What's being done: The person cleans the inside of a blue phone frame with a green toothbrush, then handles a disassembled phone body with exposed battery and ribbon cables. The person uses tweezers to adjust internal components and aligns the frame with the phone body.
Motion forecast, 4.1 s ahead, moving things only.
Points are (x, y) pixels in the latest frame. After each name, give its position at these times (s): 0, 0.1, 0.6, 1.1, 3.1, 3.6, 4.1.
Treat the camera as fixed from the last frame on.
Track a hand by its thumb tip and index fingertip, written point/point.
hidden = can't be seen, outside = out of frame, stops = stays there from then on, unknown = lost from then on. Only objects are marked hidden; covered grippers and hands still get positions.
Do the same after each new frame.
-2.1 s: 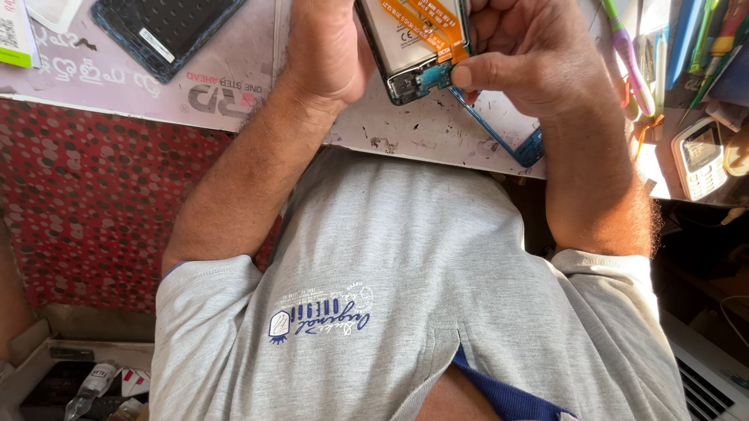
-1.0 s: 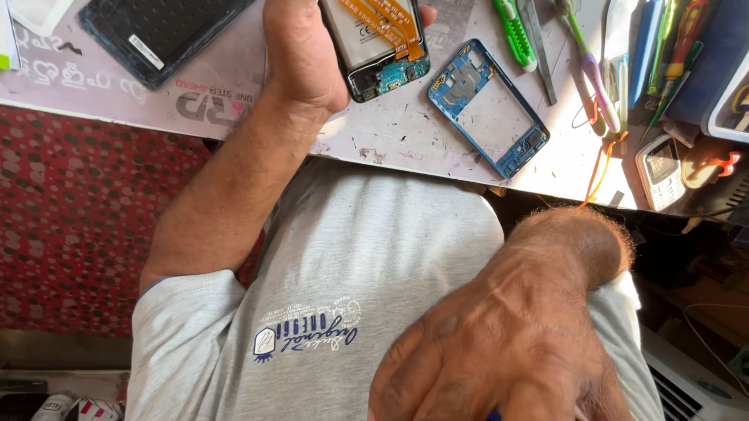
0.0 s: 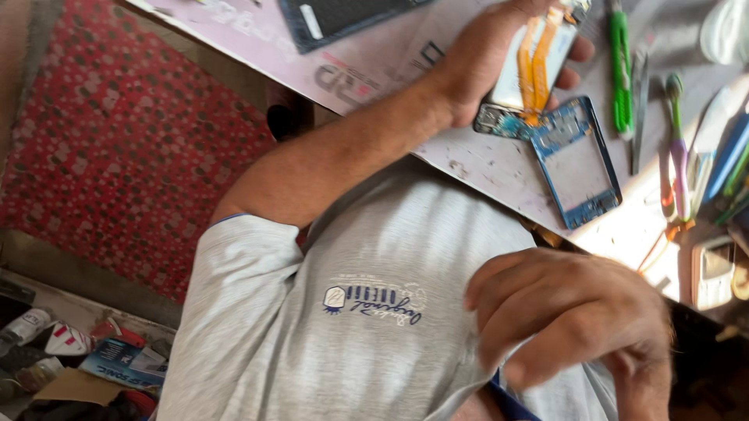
opened phone body with orange ribbon cables: (532, 58) (531, 56) (488, 45) outside hidden (563, 69) (509, 11)
blue phone frame: (573, 161) (573, 161) (573, 161) (573, 161) (610, 128) (677, 103) (653, 25)
left hand: outside/(575, 20) outside/(579, 17) outside/(502, 19) outside unknown
right hand: outside/(524, 374) (648, 403)/(544, 307) (686, 183)/(705, 179) (721, 179)/outside (581, 181)/(656, 148) (623, 154)/(729, 125) (665, 121)/(692, 116)

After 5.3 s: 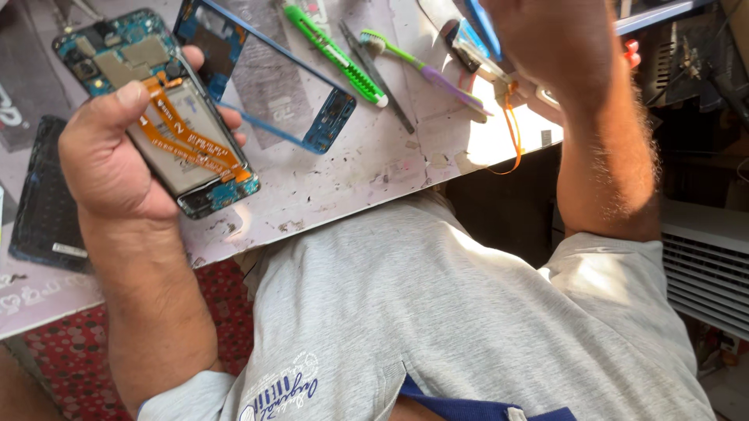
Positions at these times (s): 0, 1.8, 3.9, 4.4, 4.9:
opened phone body with orange ribbon cables: (158, 113) (172, 108) hidden hidden (212, 146)
left hand: (126, 102)/(174, 67) (146, 101)/(172, 72) unknown
right hand: (469, 14)/outside (522, 30)/(524, 26) unknown

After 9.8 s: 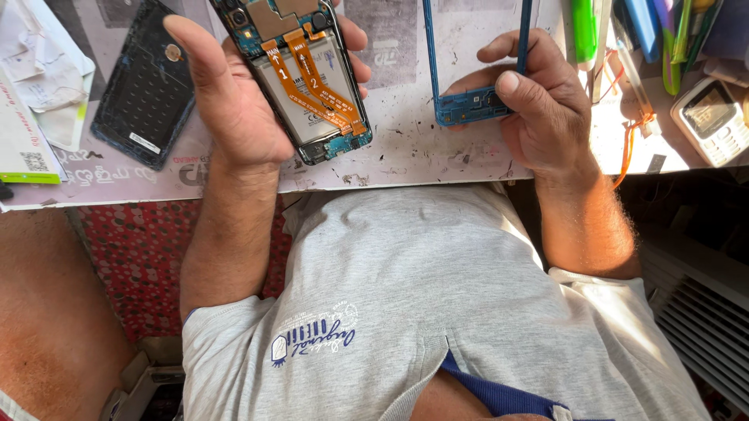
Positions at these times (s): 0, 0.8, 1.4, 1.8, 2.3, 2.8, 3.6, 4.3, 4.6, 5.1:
opened phone body with orange ribbon cables: (298, 68) (293, 70) (301, 82) stops
left hand: (163, 38)/(313, 31) (164, 39)/(308, 28) (218, 36)/(320, 40) (230, 41)/(325, 50) (234, 45)/(327, 43) (236, 39)/(327, 44) (235, 42)/(328, 43) (234, 41)/(326, 40) (234, 43)/(325, 43) (236, 50)/(325, 43)
right hand: (508, 78)/(492, 61) (505, 78)/(489, 60) (503, 73)/(493, 58) (505, 71)/(495, 58) (503, 70)/(492, 55) (503, 69)/(493, 56) (505, 68)/(493, 51) (503, 70)/(495, 53) (504, 70)/(496, 54) (505, 68)/(496, 44)

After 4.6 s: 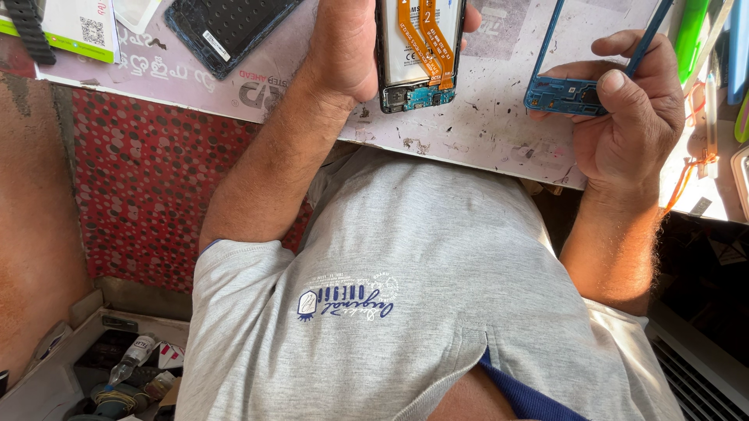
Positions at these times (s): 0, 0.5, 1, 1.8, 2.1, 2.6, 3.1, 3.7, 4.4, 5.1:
opened phone body with orange ribbon cables: (420, 27) (422, 26) (423, 27) (420, 28) (421, 27) (418, 23) (434, 21) (454, 27) outside outside
blue phone frame: (598, 30) (598, 29) (598, 29) (599, 25) (602, 23) (605, 17) (596, 26) (589, 24) outside outside
right hand: (614, 79)/(607, 62) (617, 77)/(610, 52) (614, 77)/(609, 50) (620, 67)/(612, 41) (626, 63)/(614, 38) (631, 62)/(616, 38) (623, 67)/(608, 48) (648, 76)/(569, 65) (688, 71)/(645, 4) (651, 60)/outside

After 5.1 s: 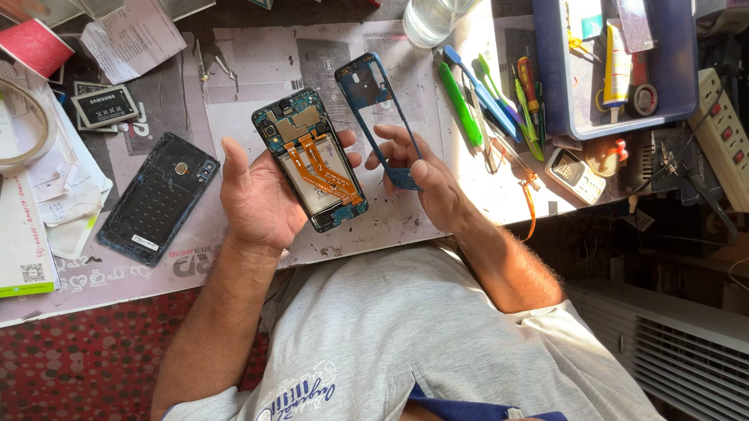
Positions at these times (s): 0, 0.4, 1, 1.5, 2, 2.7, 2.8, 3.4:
opened phone body with orange ribbon cables: (310, 159) (303, 161) (291, 160) (293, 161) (282, 167) (306, 167) (309, 168) (309, 172)
blue phone frame: (379, 120) (372, 115) (336, 139) (326, 135) (325, 152) (350, 124) (354, 124) (341, 132)
left hand: (216, 147)/(325, 122) (214, 150)/(317, 125) (213, 174)/(293, 118) (217, 164)/(308, 120) (212, 169)/(300, 118) (237, 162)/(308, 122) (241, 161)/(312, 125) (250, 156)/(321, 131)
right hand: (423, 165)/(379, 129) (391, 186)/(379, 127) (348, 208)/(355, 133) (338, 212)/(343, 144) (327, 228)/(346, 145) (353, 199)/(368, 131) (356, 201)/(369, 133) (352, 204)/(355, 145)

